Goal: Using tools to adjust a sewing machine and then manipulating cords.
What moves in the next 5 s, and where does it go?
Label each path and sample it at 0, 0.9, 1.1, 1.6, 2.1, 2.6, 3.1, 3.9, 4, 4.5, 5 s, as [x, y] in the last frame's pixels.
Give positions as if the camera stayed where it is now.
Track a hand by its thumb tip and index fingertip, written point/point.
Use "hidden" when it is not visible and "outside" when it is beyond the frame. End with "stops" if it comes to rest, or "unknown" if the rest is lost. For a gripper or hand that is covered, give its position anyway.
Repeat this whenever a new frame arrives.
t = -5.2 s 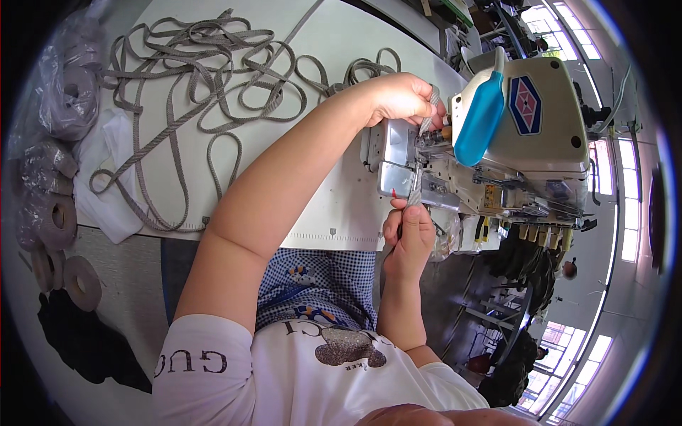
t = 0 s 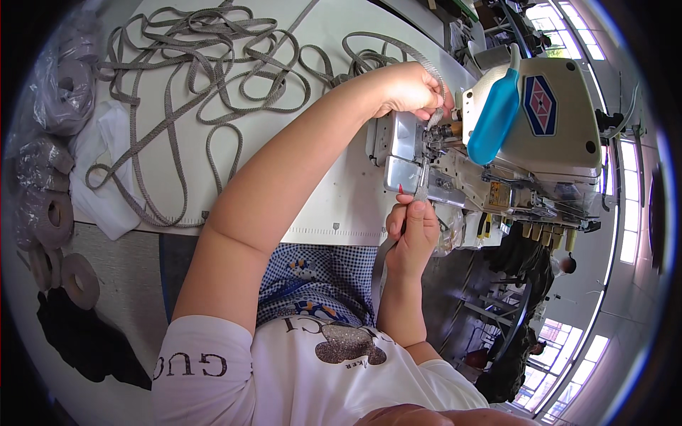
long grey fabric strap: [423, 187] [423, 187] [422, 188] [420, 189] [403, 198] [386, 200] [383, 203] [358, 199] [359, 199] [353, 193] [335, 187]
left hand: [440, 107]/[449, 108] [442, 120]/[450, 115] [442, 118]/[448, 114] [439, 116]/[448, 117] [419, 96]/[423, 87] [390, 74]/[397, 72] [378, 73]/[388, 67] [372, 83]/[385, 58] [374, 81]/[387, 57] [367, 84]/[372, 69] [346, 74]/[343, 63]
right hand: [421, 200]/[399, 198] [420, 200]/[399, 197] [419, 200]/[398, 197] [418, 202]/[397, 198] [399, 217]/[388, 209] [398, 228]/[391, 221] [398, 234]/[393, 224] [454, 235]/[452, 225] [459, 235]/[457, 225] [464, 236]/[461, 226] [505, 237]/[506, 223]

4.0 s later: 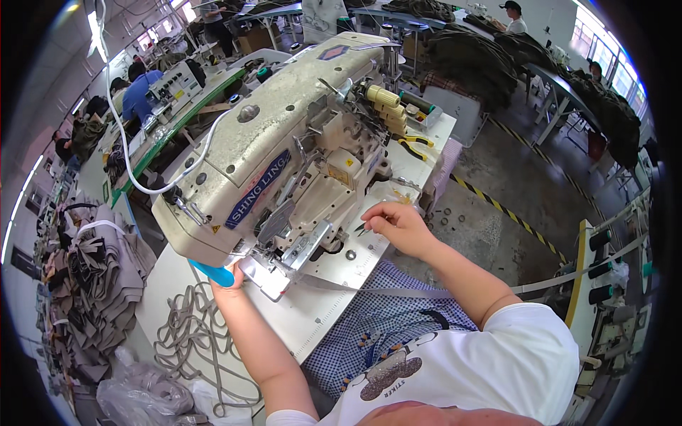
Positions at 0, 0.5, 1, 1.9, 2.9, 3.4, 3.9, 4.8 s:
left hand: [237, 249]/[225, 229] [242, 248]/[235, 236] [239, 249]/[235, 243] unknown
right hand: [373, 222]/[365, 219] [375, 219]/[367, 216] [378, 182]/[368, 172] [332, 167]/[317, 130] [325, 163]/[314, 135] [326, 165]/[316, 136] [326, 169]/[314, 134] [325, 186]/[317, 138]

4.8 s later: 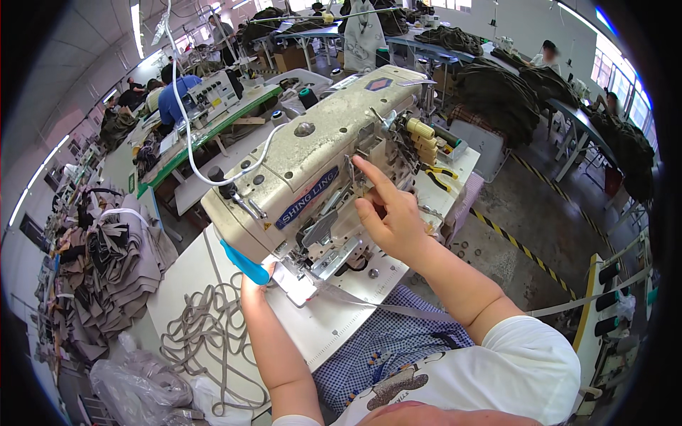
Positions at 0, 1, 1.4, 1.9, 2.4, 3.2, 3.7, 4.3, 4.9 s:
long grey fabric strap: [339, 295] [339, 295] [338, 294] [339, 294] [338, 294] [337, 294] [340, 297] [330, 281] [326, 279]
left hand: [281, 245]/[274, 236] [280, 246]/[272, 238] [280, 247]/[273, 238] [277, 247]/[271, 239] [278, 246]/[272, 239] [277, 246]/[271, 238] [276, 250]/[273, 241] [277, 240]/[279, 238] [275, 231]/[282, 228]
right hand: [364, 203]/[362, 160] [369, 200]/[365, 167] [375, 198]/[368, 166] [443, 140]/[445, 137] [428, 143]/[437, 144] [431, 148]/[437, 138] [435, 152]/[442, 141] [335, 284]/[331, 296] [334, 283]/[330, 294]

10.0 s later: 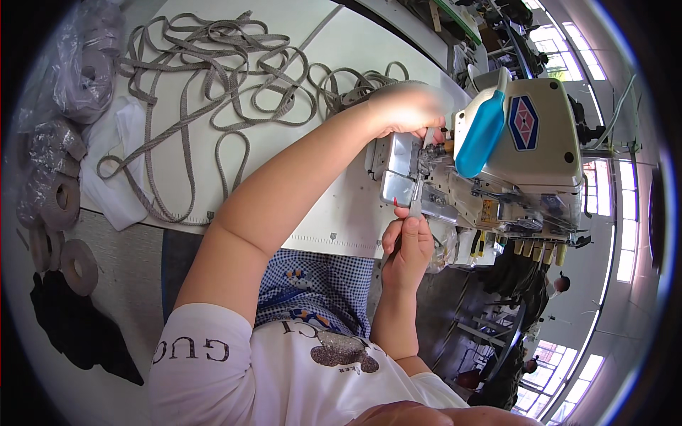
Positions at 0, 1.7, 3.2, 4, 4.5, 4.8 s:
left hand: [447, 120]/[441, 128] [447, 121]/[443, 127] [435, 123]/[440, 128] [445, 118]/[446, 110] [442, 125]/[447, 123] [441, 121]/[445, 123]

